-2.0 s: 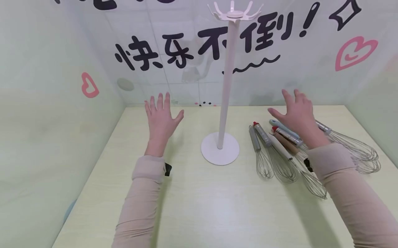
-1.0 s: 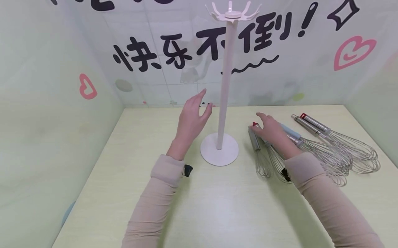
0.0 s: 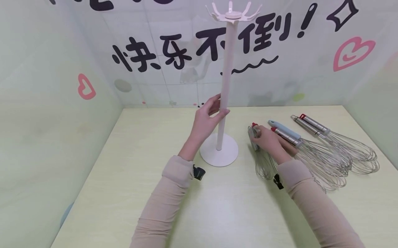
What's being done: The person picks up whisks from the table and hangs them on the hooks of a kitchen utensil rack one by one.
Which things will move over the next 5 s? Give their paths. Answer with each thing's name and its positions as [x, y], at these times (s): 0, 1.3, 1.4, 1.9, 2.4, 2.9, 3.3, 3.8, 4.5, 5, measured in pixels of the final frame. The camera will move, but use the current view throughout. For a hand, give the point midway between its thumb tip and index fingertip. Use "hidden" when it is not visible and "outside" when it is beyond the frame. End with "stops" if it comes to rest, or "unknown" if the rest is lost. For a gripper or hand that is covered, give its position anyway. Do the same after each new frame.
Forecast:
small all-steel whisk: [257, 152] [254, 149] [254, 147] [255, 135] [256, 128] [259, 117] [262, 109] [264, 99] [268, 82] [267, 77]
left hand: [220, 102] [220, 106] [220, 106] [220, 106] [220, 106] [220, 107] [218, 102] [210, 72] [208, 22] [210, 12]
right hand: [248, 132] [245, 136] [245, 133] [248, 117] [249, 111] [253, 101] [254, 92] [256, 83] [261, 65] [258, 60]

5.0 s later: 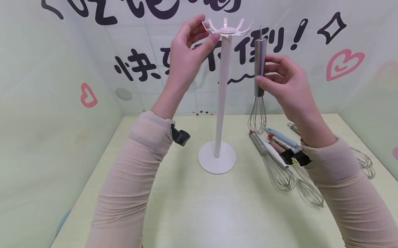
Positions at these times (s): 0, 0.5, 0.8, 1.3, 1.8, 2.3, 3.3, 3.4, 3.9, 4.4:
small all-steel whisk: [259, 86] [255, 85] [253, 86] [247, 86] [241, 85] [237, 85] [234, 82] stops
right hand: [251, 70] [249, 70] [245, 69] [238, 71] [233, 75] [229, 78] [245, 98] [247, 103] [250, 123] [253, 133]

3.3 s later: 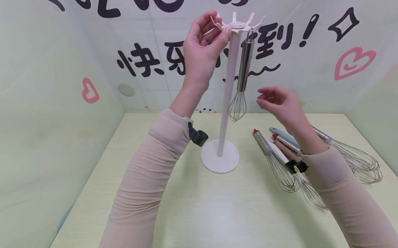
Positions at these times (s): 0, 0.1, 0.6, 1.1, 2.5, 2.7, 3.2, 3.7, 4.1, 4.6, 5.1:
steel whisk with red cap: [272, 158] [272, 158] [272, 158] [272, 158] [270, 156] [268, 156] [265, 156] [264, 156] [265, 149] [268, 136] [273, 122]
right hand: [252, 97] [254, 102] [255, 122] [258, 132] [257, 143] [255, 144] [252, 145] [252, 146] [254, 139] [259, 123] [263, 108]

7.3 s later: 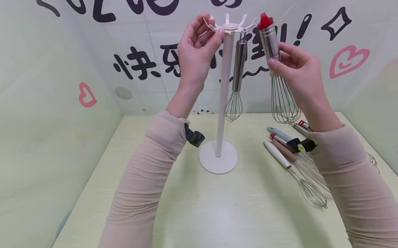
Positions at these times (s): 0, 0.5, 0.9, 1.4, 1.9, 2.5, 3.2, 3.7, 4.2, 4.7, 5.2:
white utensil rack: [224, 94] [224, 95] [224, 94] [224, 94] [224, 95] [223, 94] [221, 94] [215, 93] [210, 93] stops
steel whisk with red cap: [276, 70] [274, 67] [273, 66] [276, 65] [258, 74] [248, 77] [224, 69] stops
left hand: [210, 26] [210, 25] [210, 25] [210, 26] [210, 26] [209, 25] [206, 26] [199, 26] [196, 26] [194, 26] [185, 22]
right hand: [265, 53] [263, 51] [262, 49] [260, 52] [247, 63] [239, 68] [249, 78] [259, 97] [263, 112] [264, 120] [265, 133]

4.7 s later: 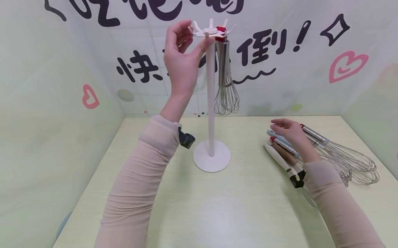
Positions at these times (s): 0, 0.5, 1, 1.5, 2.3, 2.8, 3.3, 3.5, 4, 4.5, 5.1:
white-handled whisk: [291, 172] [291, 172] [291, 172] [290, 171] [287, 172] [285, 174] [284, 174] [284, 174] [280, 167] [272, 150] [273, 129]
left hand: [196, 32] [187, 27] [187, 26] [189, 27] [193, 30] [195, 30] [202, 32] stops
right hand: [264, 123] [265, 136] [264, 142] [266, 147] [262, 151] [260, 154] [260, 157] [261, 158] [259, 149] [258, 129] [263, 104]

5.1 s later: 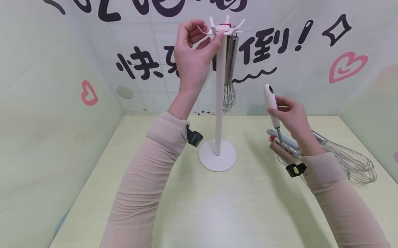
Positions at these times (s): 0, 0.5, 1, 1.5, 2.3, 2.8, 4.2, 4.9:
white-handled whisk: [277, 127] [277, 115] [276, 105] [273, 96] [263, 83] [259, 82] [238, 82] [238, 83]
right hand: [265, 103] [265, 88] [267, 78] [266, 67] [253, 56] [248, 54] [231, 61] [232, 66]

